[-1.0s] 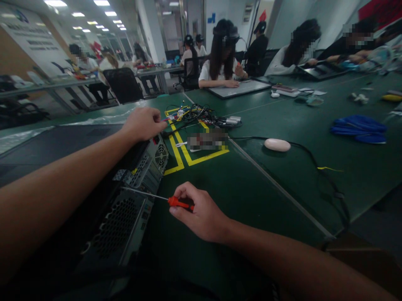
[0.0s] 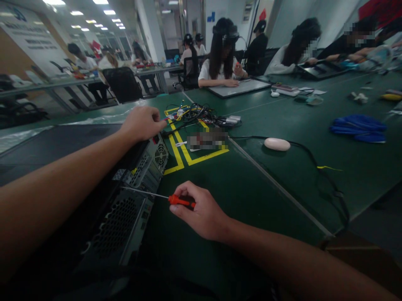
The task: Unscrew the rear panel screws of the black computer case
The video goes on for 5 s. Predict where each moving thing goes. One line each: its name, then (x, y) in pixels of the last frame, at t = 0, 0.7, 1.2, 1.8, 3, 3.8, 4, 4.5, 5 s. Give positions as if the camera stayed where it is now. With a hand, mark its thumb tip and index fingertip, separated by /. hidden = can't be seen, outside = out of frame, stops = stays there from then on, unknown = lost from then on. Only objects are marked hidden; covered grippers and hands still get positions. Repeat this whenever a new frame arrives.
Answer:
right hand: (166, 208)/(174, 201) (168, 204)/(170, 204) (160, 221)/(172, 201) (166, 212)/(173, 201) stops

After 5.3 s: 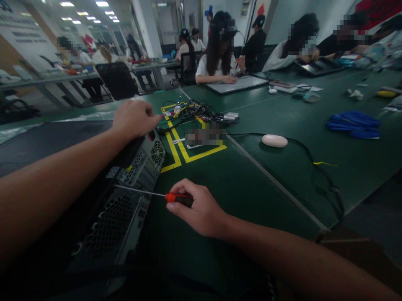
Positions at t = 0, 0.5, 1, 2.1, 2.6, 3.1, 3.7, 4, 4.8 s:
right hand: (162, 207)/(169, 199) (162, 200)/(166, 207) (162, 208)/(171, 199) (162, 207)/(170, 200) (163, 200)/(167, 204) (163, 209)/(171, 199) stops

